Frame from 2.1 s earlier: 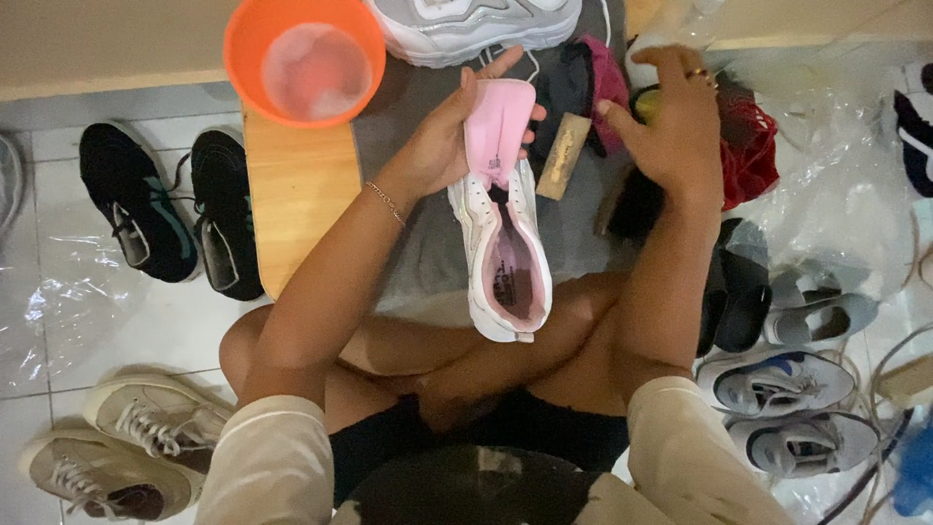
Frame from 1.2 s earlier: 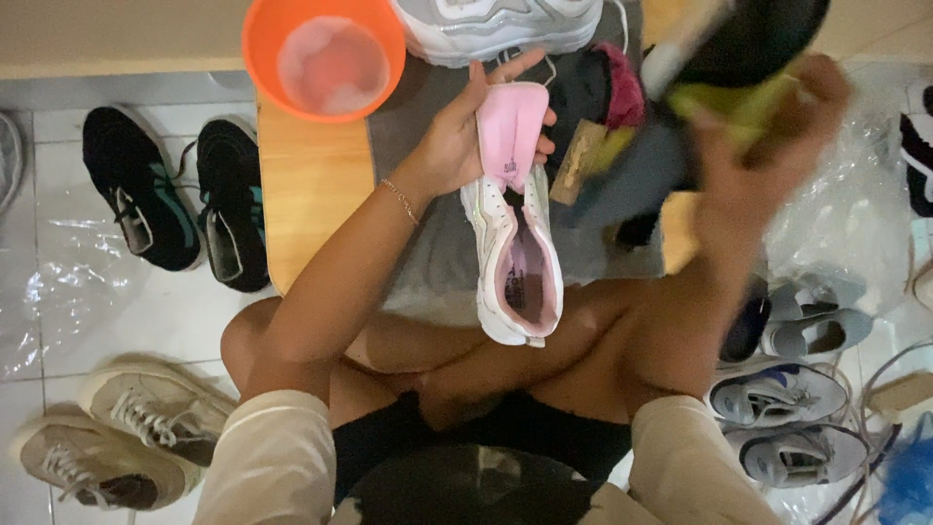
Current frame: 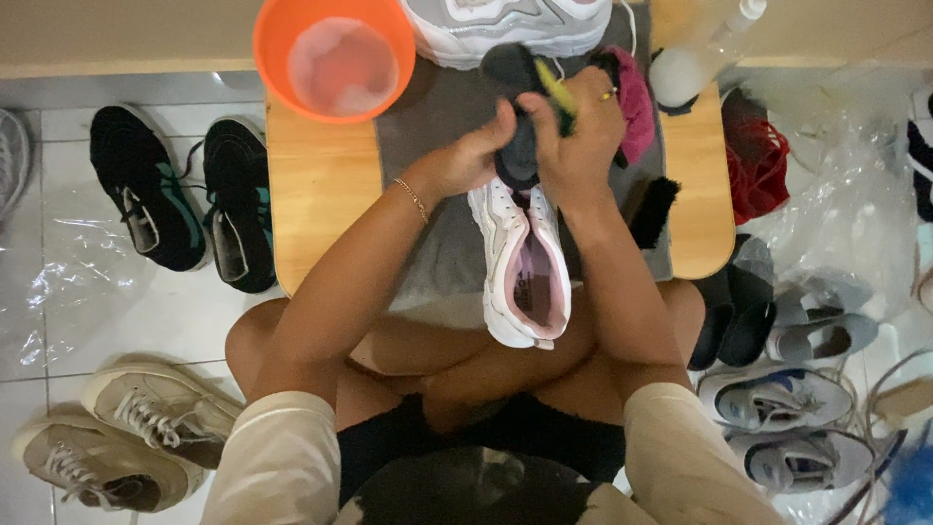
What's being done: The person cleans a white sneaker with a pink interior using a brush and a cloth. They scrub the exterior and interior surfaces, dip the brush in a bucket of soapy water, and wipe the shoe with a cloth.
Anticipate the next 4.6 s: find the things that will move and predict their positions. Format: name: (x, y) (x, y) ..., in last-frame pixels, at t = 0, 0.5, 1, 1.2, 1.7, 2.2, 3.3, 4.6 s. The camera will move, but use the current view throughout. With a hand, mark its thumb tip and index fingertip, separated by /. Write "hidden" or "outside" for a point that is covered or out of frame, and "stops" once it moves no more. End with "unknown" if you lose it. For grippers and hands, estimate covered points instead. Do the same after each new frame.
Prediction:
white sneaker with pink interior: (519, 233) (516, 241) (520, 232) (519, 227) (521, 216) (513, 207) (537, 195) (520, 197)
yellow and dark gray cloth: (531, 105) (538, 128) (547, 122) (664, 111) (699, 153) (709, 170) stops
small light wooden brush: (596, 167) (596, 167) (596, 167) (596, 167) (596, 167) (587, 167) (617, 156) (615, 145)
left hand: (509, 109)/(551, 108) (495, 85)/(558, 86) (516, 134)/(539, 162) (519, 121)/(575, 92) (479, 66)/(561, 58) (488, 73)/(539, 49) (481, 158)/(544, 69) (525, 166)/(555, 121)
right hand: (525, 96)/(556, 96) (509, 147)/(531, 73) (575, 74)/(568, 102) (781, 68)/(804, 44) (693, 144)/(721, 112) (569, 193)/(575, 127) (585, 163)/(613, 154) (544, 172)/(521, 161)

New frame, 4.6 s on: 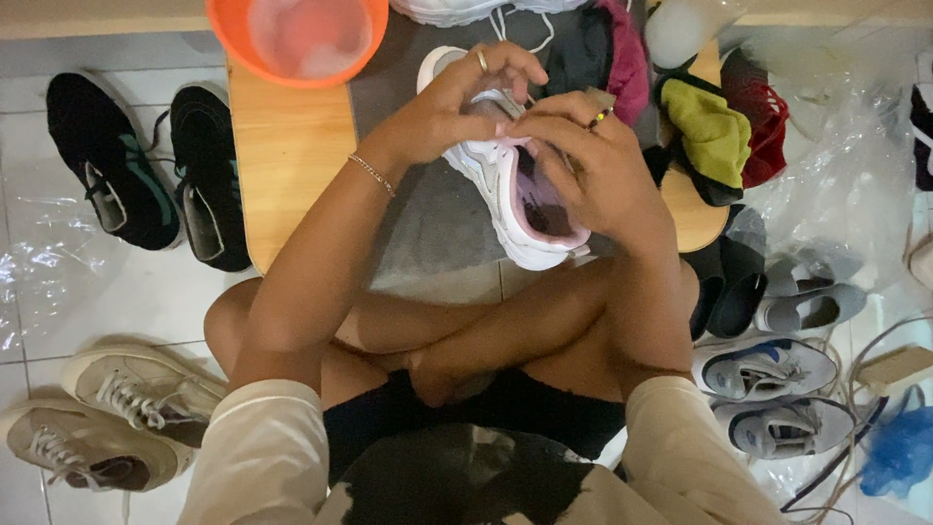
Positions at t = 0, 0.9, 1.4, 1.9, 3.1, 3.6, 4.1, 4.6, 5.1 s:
white sneaker with pink interior: (503, 168) (507, 167) (509, 165) (575, 97) (487, 99) (481, 124) (490, 120) (489, 115) (490, 107)
small light wooden brush: (598, 102) (614, 146) (619, 161) stops
wooden brush with black bristles: (656, 163) (656, 163) (656, 163) (656, 163) (656, 163) (656, 163) (638, 184) (639, 186) (736, 124)
left hand: (508, 133)/(541, 82) (488, 141)/(520, 90) (509, 136)/(521, 110) (423, 11)/outside (463, 80)/(495, 93) (462, 82)/(500, 90) (450, 43)/(514, 63) (458, 41)/(512, 59) (460, 40)/(498, 38)
right hand: (529, 140)/(503, 127) (545, 170)/(527, 167) (539, 268)/(537, 217) (654, 167)/(676, 144) (681, 173)/(715, 107) (650, 208)/(680, 139) (614, 230)/(628, 109) (629, 199)/(659, 131) (698, 138)/(741, 95)

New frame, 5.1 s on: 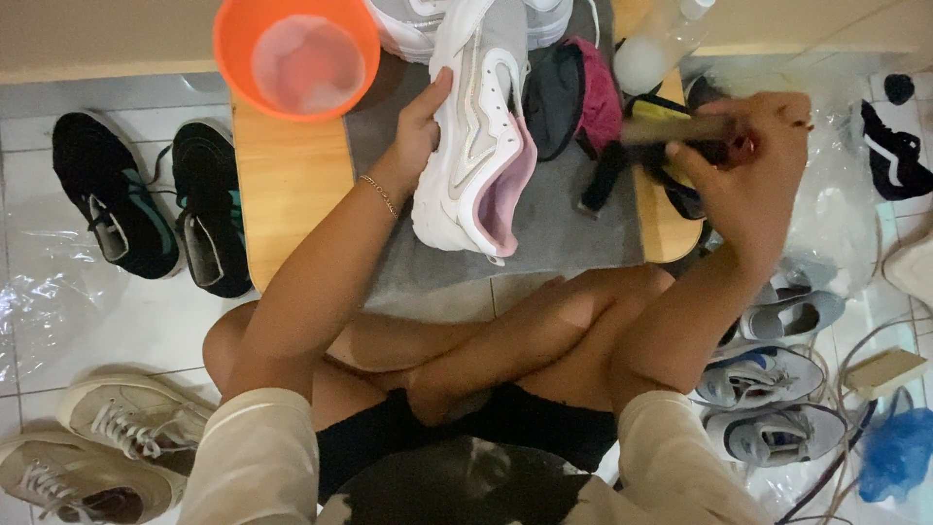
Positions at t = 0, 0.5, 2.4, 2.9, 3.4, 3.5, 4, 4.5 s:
white sneaker with pink interior: (475, 131) (475, 137) (498, 153) (481, 168) (475, 152) (474, 143) (498, 149) (493, 164)
wooden brush with black bristles: (679, 134) (549, 189) hidden hidden (317, 32) (474, 9) (612, 54) (589, 37)
left hand: (446, 73)/(481, 71) (446, 73)/(486, 82) (489, 73)/(511, 56) (478, 86)/(503, 74) (441, 65)/(493, 59) (440, 66)/(503, 83) (465, 96)/(488, 89) (462, 105)/(501, 118)
right hand: (664, 154)/(698, 114) (547, 236)/(546, 190) unknown

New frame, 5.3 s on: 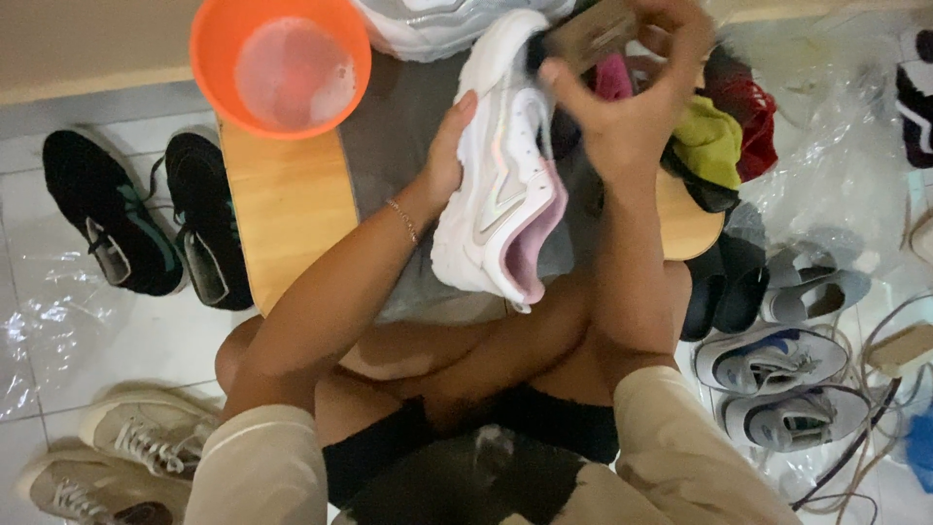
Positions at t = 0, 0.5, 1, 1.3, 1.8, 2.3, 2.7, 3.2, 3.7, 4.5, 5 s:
white sneaker with pink interior: (500, 163) (501, 162) (501, 162) (501, 168) (481, 196) (475, 203) (475, 198) (475, 202) (471, 213) (471, 203) (467, 211)
wooden brush with black bristles: (586, 38) (577, 50) (602, 39) (589, 54) (605, 140) (592, 164) (615, 112) (593, 154) (589, 151) (614, 129) (589, 146)
left hand: (473, 100)/(492, 107) (479, 96)/(510, 108) (482, 93)/(513, 106) (483, 98)/(511, 109) (502, 108)/(550, 145) (504, 112)/(523, 157) (503, 116)/(529, 153) (510, 113)/(557, 160) (508, 129)/(521, 174) (511, 124)/(525, 171) (512, 129)/(516, 169)
right hand: (547, 78)/(635, 15) (542, 111)/(620, 32) (555, 86)/(632, 36) (554, 98)/(626, 44) (591, 196)/(633, 125) (590, 206)/(622, 139) (586, 180)/(627, 123) (588, 207)/(617, 141) (586, 192)/(622, 140) (597, 198)/(634, 146) (583, 196)/(622, 144)

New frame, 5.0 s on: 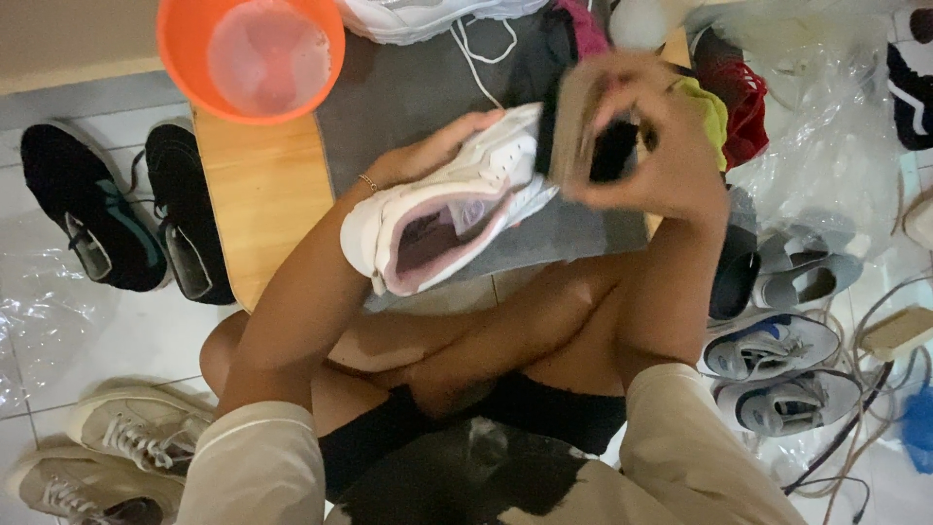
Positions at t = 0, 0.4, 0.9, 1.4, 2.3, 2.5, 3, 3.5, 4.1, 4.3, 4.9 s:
wooden brush with black bristles: (570, 131) (575, 146) (584, 112) (588, 99) (574, 164) (579, 153) (583, 147) (574, 144) (562, 165) (560, 179) (578, 150)
left hand: (496, 117)/(501, 158) (498, 123)/(521, 147) (496, 122)/(512, 152) (495, 120)/(511, 160) (496, 123)/(526, 135) (497, 118)/(510, 162) (488, 108)/(504, 150) (490, 112)/(504, 144) (492, 113)/(500, 148) (494, 117)/(507, 146) (493, 108)/(515, 151)
right hand: (566, 183)/(604, 128) (569, 208)/(605, 146) (563, 180)/(603, 119) (553, 162)/(608, 111) (572, 203)/(598, 150) (572, 209)/(605, 156) (579, 206)/(612, 162) (576, 195)/(603, 157) (564, 206)/(593, 147) (573, 232)/(594, 167) (573, 206)/(607, 147)

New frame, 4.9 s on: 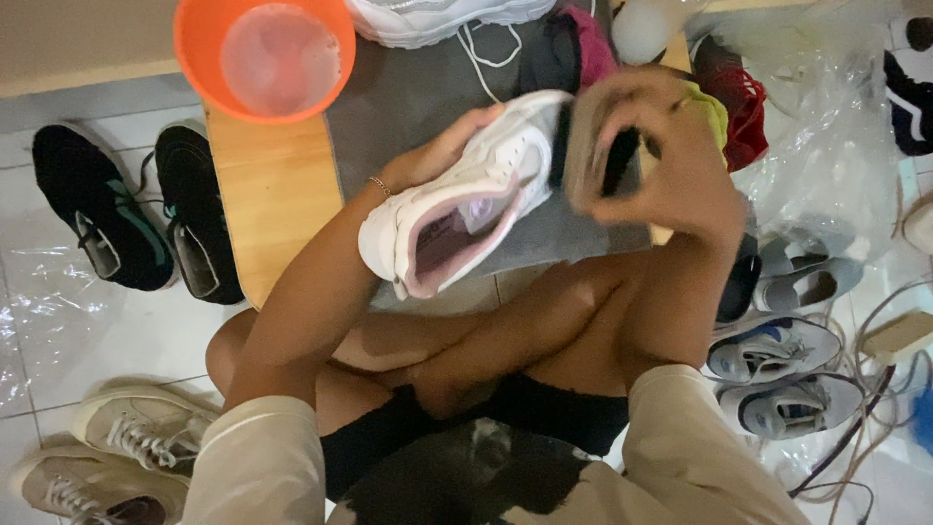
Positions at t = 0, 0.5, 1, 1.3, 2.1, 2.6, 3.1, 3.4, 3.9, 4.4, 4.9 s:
wooden brush with black bristles: (583, 149) (581, 175) (577, 184) (579, 191) (575, 159) (570, 172) (576, 144) (568, 157) (587, 118) (575, 164) (583, 171)
left hand: (498, 110)/(520, 153) (498, 114)/(512, 149) (498, 111)/(519, 143) (495, 112)/(517, 129) (499, 115)/(513, 149) (501, 133)/(520, 142) (504, 121)/(523, 147) (503, 119)/(518, 156) (492, 144)/(506, 127) (501, 116)/(525, 138) (503, 116)/(520, 145)
right hand: (578, 204)/(611, 146) (579, 208)/(599, 153) (582, 235)/(590, 170) (588, 225)/(594, 161) (574, 207)/(600, 130) (574, 225)/(592, 156) (573, 209)/(599, 148) (566, 212)/(594, 157) (568, 193)/(603, 137) (578, 204)/(610, 165) (585, 227)/(625, 175)

